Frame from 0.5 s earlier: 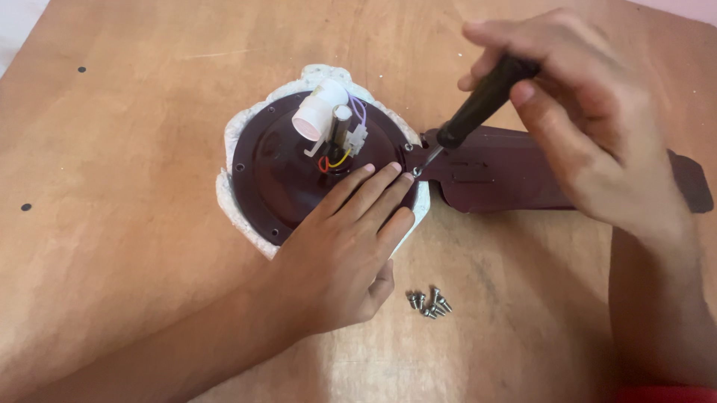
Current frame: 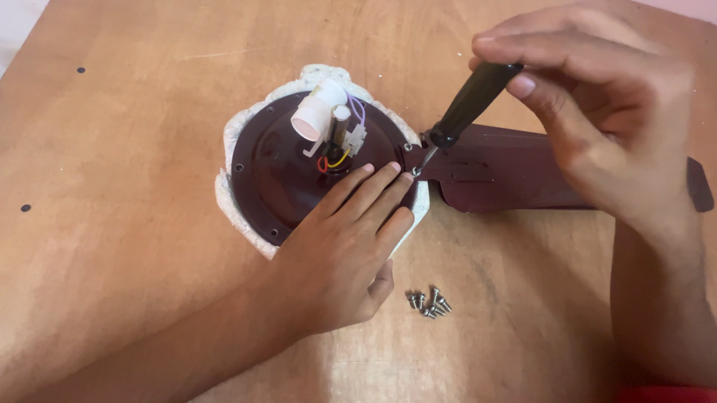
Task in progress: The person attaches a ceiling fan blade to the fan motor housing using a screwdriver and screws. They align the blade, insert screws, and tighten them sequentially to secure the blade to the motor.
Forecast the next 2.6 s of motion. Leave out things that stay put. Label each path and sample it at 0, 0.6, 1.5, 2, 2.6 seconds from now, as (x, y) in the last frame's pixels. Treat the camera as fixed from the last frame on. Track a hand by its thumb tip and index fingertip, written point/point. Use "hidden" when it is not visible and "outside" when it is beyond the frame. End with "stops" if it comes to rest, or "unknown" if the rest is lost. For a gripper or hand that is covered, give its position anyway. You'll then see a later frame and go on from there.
right hand: (517, 74)/(491, 49) (499, 83)/(499, 45) (498, 86)/(506, 44) (519, 80)/(512, 58) (506, 93)/(523, 58)

